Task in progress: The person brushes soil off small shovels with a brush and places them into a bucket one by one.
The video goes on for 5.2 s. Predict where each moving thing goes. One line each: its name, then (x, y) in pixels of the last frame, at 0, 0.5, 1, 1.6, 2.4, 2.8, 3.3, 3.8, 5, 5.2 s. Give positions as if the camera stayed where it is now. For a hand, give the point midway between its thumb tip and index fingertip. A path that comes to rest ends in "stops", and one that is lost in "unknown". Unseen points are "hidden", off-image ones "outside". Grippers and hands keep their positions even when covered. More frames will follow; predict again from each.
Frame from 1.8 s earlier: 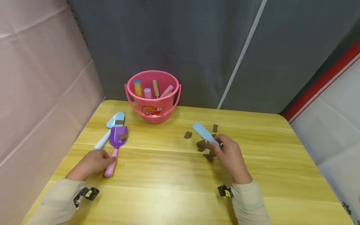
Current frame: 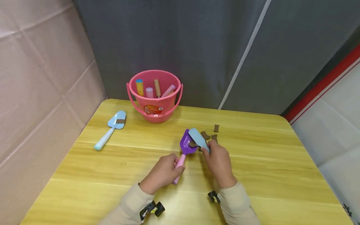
light blue brush: (199, 139) (195, 145) (196, 140) (196, 140) (200, 135) (198, 143) (198, 136) (198, 142) (191, 145) (204, 136)
purple shovel with pink handle: (184, 154) (180, 150) (183, 153) (175, 148) (185, 155) (180, 150) (183, 155) (179, 153) stops
left hand: (182, 168) (177, 163) (181, 167) (173, 161) (181, 168) (177, 164) (180, 170) (175, 167) stops

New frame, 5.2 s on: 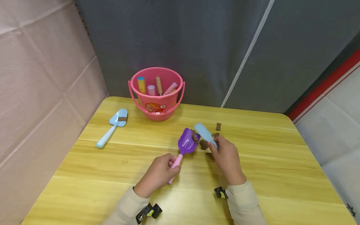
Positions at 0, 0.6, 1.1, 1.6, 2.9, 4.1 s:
light blue brush: (206, 135) (192, 148) (199, 141) (206, 139) (196, 146) (213, 134)
left hand: (178, 168) (177, 170) (177, 170) (176, 171) (176, 172) (173, 160)
right hand: (211, 144) (201, 155) (206, 151) (211, 149) (204, 155) (219, 144)

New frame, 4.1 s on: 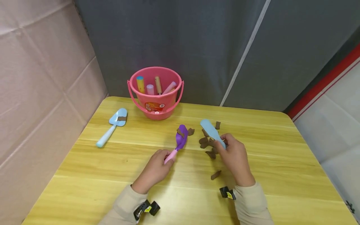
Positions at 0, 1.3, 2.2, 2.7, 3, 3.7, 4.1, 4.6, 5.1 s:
light blue brush: (212, 133) (202, 137) (205, 135) (202, 139) (192, 143) (199, 139) (203, 138) (195, 142) hidden
purple shovel with pink handle: (177, 148) (183, 158) (181, 158) (182, 157) (182, 158) (182, 158) (183, 157) (182, 158) hidden
left hand: (173, 159) (178, 169) stops
right hand: (218, 142) (208, 147) (210, 145) (208, 148) (201, 152) (206, 148) (209, 147) (204, 151) unknown

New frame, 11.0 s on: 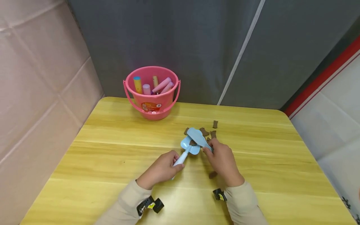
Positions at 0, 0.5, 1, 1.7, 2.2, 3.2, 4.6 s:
light blue brush: (199, 139) (195, 144) (197, 138) (195, 142) (199, 133) (196, 138) (193, 143)
light blue shovel: (187, 150) (182, 148) (186, 151) (184, 150) (184, 153) (182, 152) (180, 153)
left hand: (181, 166) (178, 163) (181, 168) (179, 165) (178, 168) (175, 168) (174, 167)

